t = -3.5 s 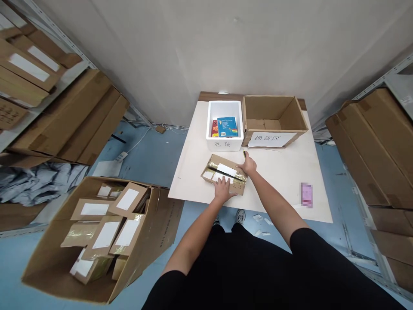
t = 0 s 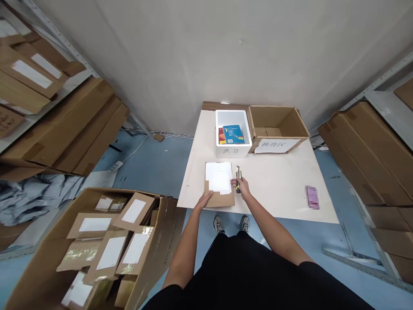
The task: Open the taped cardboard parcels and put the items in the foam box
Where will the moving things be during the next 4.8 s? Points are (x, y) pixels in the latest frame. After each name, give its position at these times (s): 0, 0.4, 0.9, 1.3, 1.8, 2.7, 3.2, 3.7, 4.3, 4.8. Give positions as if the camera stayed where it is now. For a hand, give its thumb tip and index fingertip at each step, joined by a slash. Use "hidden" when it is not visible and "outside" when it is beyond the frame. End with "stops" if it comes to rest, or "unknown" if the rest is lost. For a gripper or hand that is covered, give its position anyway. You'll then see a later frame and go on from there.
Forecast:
taped cardboard parcel: (219, 184) (227, 182) (235, 181) (233, 182) (233, 182) (236, 180) (243, 180) stops
black and yellow utility knife: (238, 178) (245, 188) (242, 180) (237, 172) (233, 170) (259, 204) (269, 173) (273, 179) (271, 184) (268, 174)
left hand: (212, 190)/(210, 189) (221, 189)/(221, 189) unknown
right hand: (236, 176)/(235, 180) (244, 182)/(242, 186) (241, 182)/(241, 186) (237, 175)/(237, 168) (234, 175)/(232, 167) (261, 208)/(255, 200) (259, 178)/(270, 171) (273, 180)/(271, 176) (272, 187)/(267, 181) unknown

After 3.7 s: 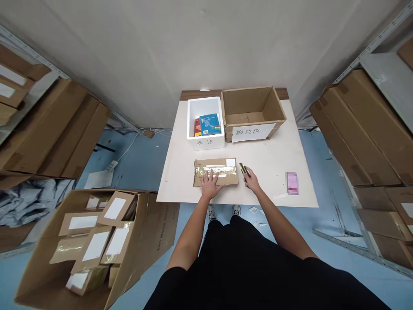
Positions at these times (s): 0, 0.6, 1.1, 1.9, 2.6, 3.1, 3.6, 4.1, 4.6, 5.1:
black and yellow utility knife: (245, 171) (241, 175) (240, 165) (239, 151) (238, 156) (244, 171) (239, 174) (241, 181) (258, 178) (255, 177)
left hand: (225, 184)/(218, 171) (224, 184)/(218, 172) (222, 182)/(217, 170) (208, 184)/(206, 177) (232, 192)/(223, 172) (226, 185)/(221, 170) stops

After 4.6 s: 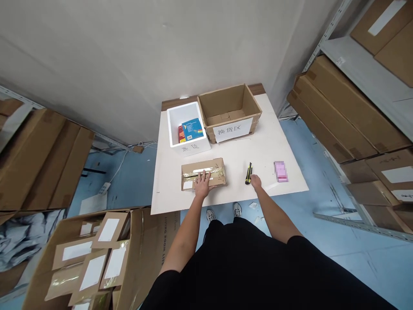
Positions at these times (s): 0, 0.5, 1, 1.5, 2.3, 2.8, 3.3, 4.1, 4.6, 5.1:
taped cardboard parcel: (203, 174) (203, 179) (193, 180) (190, 184) (189, 182) (189, 183) (187, 187) (189, 187) (189, 187) (190, 184)
translucent plastic wrap: hidden hidden hidden hidden (184, 180) (187, 180) (187, 181) (195, 183) (196, 182) (195, 175)
left hand: (216, 185)/(210, 172) (218, 186)/(209, 175) (192, 183)/(187, 173) (179, 181)/(180, 184) (164, 183)/(166, 179) (186, 195)/(188, 193) (179, 216)/(179, 211) (179, 212)/(182, 208) (179, 212)/(181, 208) (179, 209)/(181, 207)
right hand: (251, 173)/(252, 176) (219, 180)/(222, 176) (208, 170)/(212, 168) (197, 164)/(203, 164) (199, 172)/(206, 163) (193, 185)/(192, 178) (189, 195)/(188, 179) (192, 200)/(189, 183) (195, 199)/(187, 183) (191, 190)/(186, 181)

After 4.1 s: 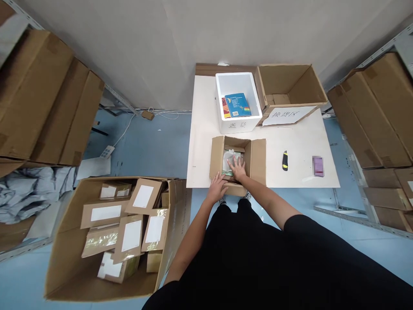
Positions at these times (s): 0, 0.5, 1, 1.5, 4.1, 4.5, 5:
taped cardboard parcel: (237, 164) (237, 164) (238, 161) (231, 161) (214, 156) stops
light green book: (237, 160) (237, 160) (237, 155) (245, 146) (270, 161) (286, 140) (302, 116)
translucent plastic wrap: (231, 162) (230, 161) (230, 154) (230, 149) (247, 160) stops
left hand: (227, 187)/(228, 184) (226, 187)/(228, 184) (225, 184)/(227, 183) (221, 175)/(221, 177) unknown
right hand: (229, 178)/(227, 161) (230, 177)/(223, 161) (230, 168)/(224, 158) (249, 158)/(238, 147) (278, 168)/(280, 158) (309, 150)/(302, 137) (327, 132)/(324, 111)

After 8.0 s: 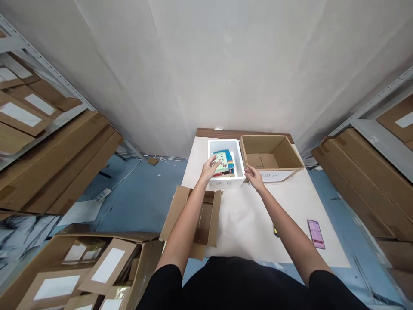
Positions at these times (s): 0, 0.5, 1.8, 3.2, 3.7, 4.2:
taped cardboard parcel: (197, 220) (197, 220) (199, 218) (392, 308) outside outside
translucent plastic wrap: (236, 221) (236, 221) (200, 213) outside hidden hidden
left hand: (220, 161)/(216, 154) (239, 205)/(230, 195) (190, 257)/(188, 237) outside outside (303, 267)/(309, 252)
right hand: (245, 173)/(246, 165) (252, 216)/(250, 204) (201, 221)/(198, 212) outside outside (342, 283)/(344, 265)

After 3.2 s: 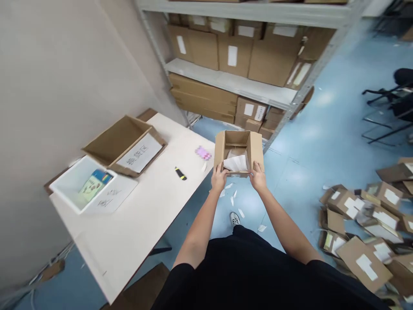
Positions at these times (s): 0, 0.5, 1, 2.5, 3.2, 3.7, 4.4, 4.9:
taped cardboard parcel: (237, 152) (261, 179) (261, 179) hidden hidden hidden hidden hidden
small cardboard parcel with white label: outside outside outside outside outside outside (151, 198) (151, 201)
left hand: (228, 175)/(230, 172) (235, 166)/(237, 156) (177, 188)/(173, 177) outside outside outside (150, 207)/(140, 206) (159, 205)/(143, 202)
right hand: (250, 175)/(247, 173) (266, 166)/(266, 157) (198, 171)/(194, 162) outside outside outside (165, 201)/(159, 189) (167, 210)/(159, 199)

